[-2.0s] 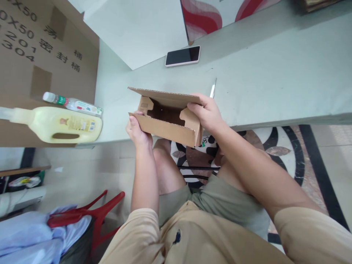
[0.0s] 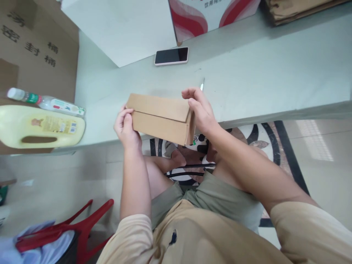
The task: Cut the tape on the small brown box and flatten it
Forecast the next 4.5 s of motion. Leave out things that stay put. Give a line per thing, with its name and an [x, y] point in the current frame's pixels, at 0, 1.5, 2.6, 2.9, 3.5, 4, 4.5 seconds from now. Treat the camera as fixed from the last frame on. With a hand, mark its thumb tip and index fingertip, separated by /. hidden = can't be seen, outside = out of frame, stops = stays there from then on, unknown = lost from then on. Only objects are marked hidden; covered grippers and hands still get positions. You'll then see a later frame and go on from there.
small brown cardboard box: [161, 119] [162, 93] [174, 104] [175, 102] [193, 110] [194, 110] [186, 112]
white utility knife: [202, 85] [202, 85] [201, 90] [206, 89] [215, 77] [262, 70] [214, 120]
left hand: [129, 112]/[131, 112] [157, 118]/[162, 122] [166, 66]/[167, 64] [168, 67]/[170, 63] [175, 69]/[174, 83] [175, 72]/[172, 84] [176, 69]/[174, 84]
right hand: [188, 100]/[181, 96] [181, 113]/[171, 92] [199, 97]/[196, 94] [206, 101]/[203, 98] [211, 70]/[205, 64] [249, 53]/[224, 54] [189, 111]/[188, 111]

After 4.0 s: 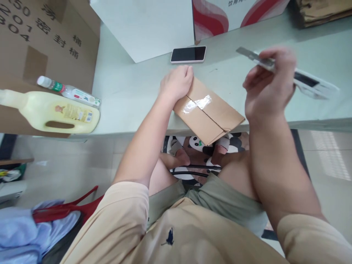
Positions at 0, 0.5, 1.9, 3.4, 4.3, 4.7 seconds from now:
small brown cardboard box: [207, 110] [199, 111] [205, 110] [179, 102] [175, 100] [167, 125]
white utility knife: [289, 73] [232, 122] [290, 109] [251, 83] stops
left hand: [193, 70]/[189, 82] [194, 67]/[190, 82] [188, 61]/[189, 74] [143, 106]/[152, 111] [152, 128]/[146, 127] [148, 128]/[146, 126]
right hand: [277, 54]/[248, 55] [207, 110]/[203, 110] [282, 82]/[251, 92] [192, 126]/[190, 105] [198, 103]/[197, 112] [207, 105]/[206, 119]

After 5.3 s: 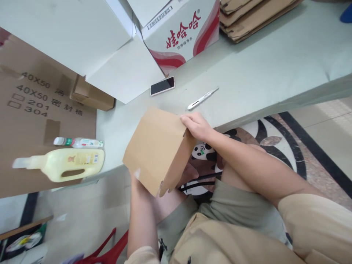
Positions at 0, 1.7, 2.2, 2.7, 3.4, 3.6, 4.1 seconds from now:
small brown cardboard box: [159, 151] [160, 150] [166, 147] [172, 148] [169, 129] [153, 128] [158, 108]
left hand: [142, 157]/[146, 159] [125, 162]/[134, 153] [132, 157]/[142, 152] unknown
right hand: [179, 116]/[190, 126] [176, 111]/[187, 121] [183, 103]/[184, 110] [187, 100]/[183, 104] [182, 112]/[179, 114] [180, 113]/[179, 115] [192, 92]/[193, 97]

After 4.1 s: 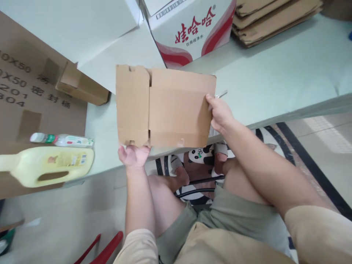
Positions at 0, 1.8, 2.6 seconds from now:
small brown cardboard box: [165, 107] outside hidden
left hand: [119, 140]/[131, 131] [123, 131]/[138, 129] [121, 165]/[138, 162]
right hand: [204, 93]/[202, 99] [312, 1]/[269, 36] [200, 254]/[203, 245]

